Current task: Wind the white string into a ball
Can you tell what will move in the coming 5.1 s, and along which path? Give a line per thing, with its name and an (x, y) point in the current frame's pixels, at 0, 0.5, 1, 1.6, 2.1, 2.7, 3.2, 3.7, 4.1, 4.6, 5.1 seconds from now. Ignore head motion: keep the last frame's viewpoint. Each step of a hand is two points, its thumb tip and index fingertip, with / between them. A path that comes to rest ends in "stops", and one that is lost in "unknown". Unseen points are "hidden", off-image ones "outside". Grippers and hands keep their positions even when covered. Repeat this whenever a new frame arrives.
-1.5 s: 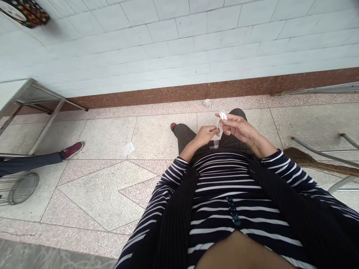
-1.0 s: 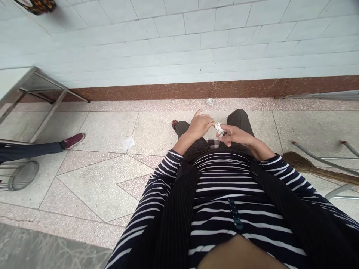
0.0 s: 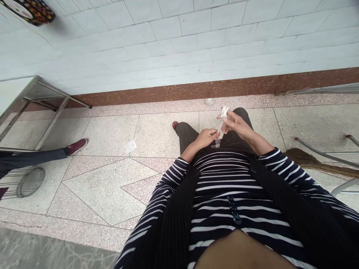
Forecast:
ball of white string: (224, 113) (218, 130) (221, 120) (221, 121) (217, 127) (221, 116) (219, 129) (220, 126) (220, 126) (220, 127) (229, 122)
left hand: (219, 134)/(218, 140) (212, 124)/(212, 129) (216, 135)/(217, 139) (213, 130)/(214, 135) (212, 129)/(213, 132) (215, 129)/(216, 134) (213, 128)/(214, 131) (217, 128)/(220, 119) (219, 128)/(218, 123) (217, 129)/(219, 127) (213, 136)/(215, 139)
right hand: (221, 120)/(217, 116) (220, 132)/(214, 136) (215, 136)/(214, 125) (224, 129)/(215, 122) (213, 140)/(214, 131) (221, 129)/(214, 116) (214, 140)/(217, 134) (219, 130)/(221, 133) (221, 127)/(221, 126) (223, 123)/(220, 126) (228, 119)/(232, 123)

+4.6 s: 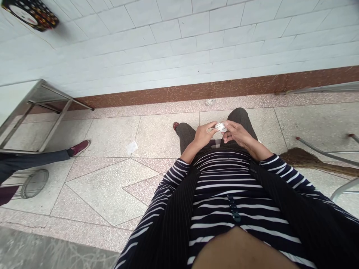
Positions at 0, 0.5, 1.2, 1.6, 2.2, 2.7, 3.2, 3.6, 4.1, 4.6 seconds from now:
ball of white string: (220, 127) (229, 122) (220, 129) (222, 127) (221, 129) (224, 120) (219, 135) (224, 126) (221, 125) (218, 138)
left hand: (218, 129)/(220, 127) (213, 136)/(215, 139) (216, 120)/(216, 124) (223, 128)/(223, 136) (216, 126)/(216, 130) (221, 134)/(220, 141) (214, 128)/(218, 132) (220, 137)/(219, 141) (215, 128)/(219, 130) (218, 132)/(217, 137)
right hand: (223, 123)/(220, 126) (228, 119)/(232, 123) (220, 129)/(221, 130) (224, 125)/(225, 127) (219, 129)/(222, 129) (226, 122)/(228, 121) (221, 139)/(221, 136) (220, 128)/(226, 127) (226, 127)/(226, 124) (219, 141)/(222, 137)

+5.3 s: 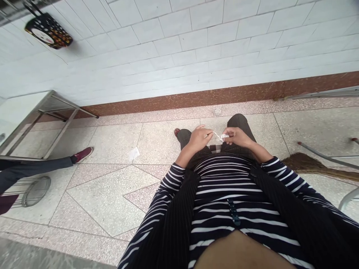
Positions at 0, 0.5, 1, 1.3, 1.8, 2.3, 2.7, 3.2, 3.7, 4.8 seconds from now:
ball of white string: (223, 138) (224, 123) (218, 139) (218, 134) (218, 138) (224, 129) (222, 134) (216, 142) (224, 127) (219, 142)
left hand: (213, 133)/(213, 139) (219, 137)/(217, 146) (217, 132)/(218, 136) (216, 129)/(218, 133) (216, 133)/(219, 136) (219, 141)/(218, 146) (212, 129)/(213, 133) (214, 134)/(216, 138) (219, 142)/(217, 147) (213, 136)/(215, 140)
right hand: (219, 141)/(224, 137) (224, 125)/(228, 124) (221, 143)/(222, 140) (221, 137)/(220, 132) (219, 142)/(218, 135) (219, 131)/(226, 128) (225, 139)/(227, 133) (218, 145)/(219, 140) (221, 132)/(227, 127) (221, 146)/(221, 141)

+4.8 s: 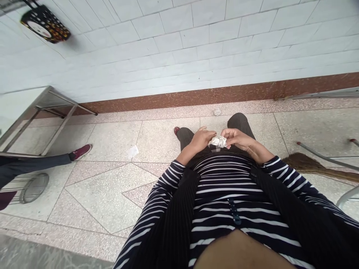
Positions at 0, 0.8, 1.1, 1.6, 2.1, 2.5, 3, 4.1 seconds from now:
ball of white string: (218, 142) (219, 136) (218, 136) (222, 130) (216, 138) (228, 119) (220, 143) (222, 133)
left hand: (213, 136)/(215, 140) (217, 129)/(218, 133) (217, 131)/(218, 135) (211, 138)/(210, 143) (213, 131)/(214, 134) (213, 139)/(212, 145) (214, 130)/(215, 135) (215, 133)/(218, 136)
right hand: (221, 145)/(221, 141) (221, 140)/(224, 133) (220, 140)/(222, 134) (220, 133)/(223, 129) (218, 142)/(218, 136) (224, 124)/(232, 119) (223, 148)/(220, 141) (224, 139)/(223, 132)

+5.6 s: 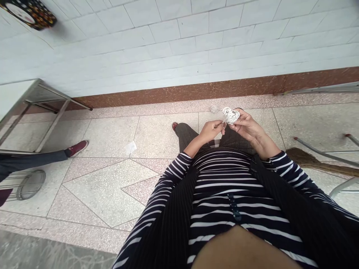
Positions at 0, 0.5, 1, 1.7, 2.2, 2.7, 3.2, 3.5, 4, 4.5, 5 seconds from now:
ball of white string: (231, 115) (233, 115) (225, 121) (221, 122) (217, 133) (228, 118) (277, 97) (305, 85) (263, 96) (235, 110) (233, 106)
left hand: (224, 124)/(225, 130) (216, 127)/(217, 132) (207, 133)/(211, 136) (214, 131)/(214, 134) (213, 122)/(216, 125) (211, 126)/(214, 129) (201, 115)/(205, 117) (181, 102)/(183, 104) (190, 101)/(194, 101) (230, 115)/(233, 108) (218, 122)/(220, 129)
right hand: (230, 122)/(233, 113) (232, 122)/(234, 116) (227, 127)/(225, 118) (217, 126)/(217, 118) (218, 137)/(216, 130) (227, 121)/(226, 114) (277, 106)/(276, 86) (301, 90)/(301, 78) (261, 101)/(263, 87) (234, 112)/(234, 105) (232, 109)/(239, 103)

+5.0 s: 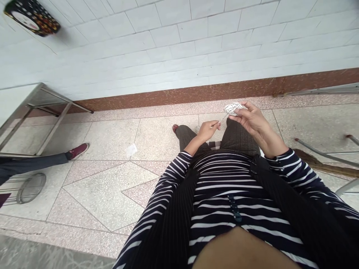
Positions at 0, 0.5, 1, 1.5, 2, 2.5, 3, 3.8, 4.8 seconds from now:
ball of white string: (233, 108) (227, 103) (216, 129) (224, 117) (279, 49) (229, 94) (217, 105) (225, 107) (221, 102)
left hand: (219, 124)/(221, 131) (212, 125)/(216, 130) (208, 123)/(209, 128) (212, 129)/(213, 135) (211, 127)/(213, 132) (220, 115)/(220, 106) (224, 114)/(222, 115) (215, 129)/(215, 138) (215, 132)/(214, 139)
right hand: (232, 111)/(239, 105) (224, 108)/(232, 100) (216, 134)/(216, 126) (225, 121)/(222, 112) (285, 56)/(280, 46) (228, 98)/(229, 90) (217, 107)/(217, 98) (222, 110)/(226, 104) (218, 108)/(222, 100)

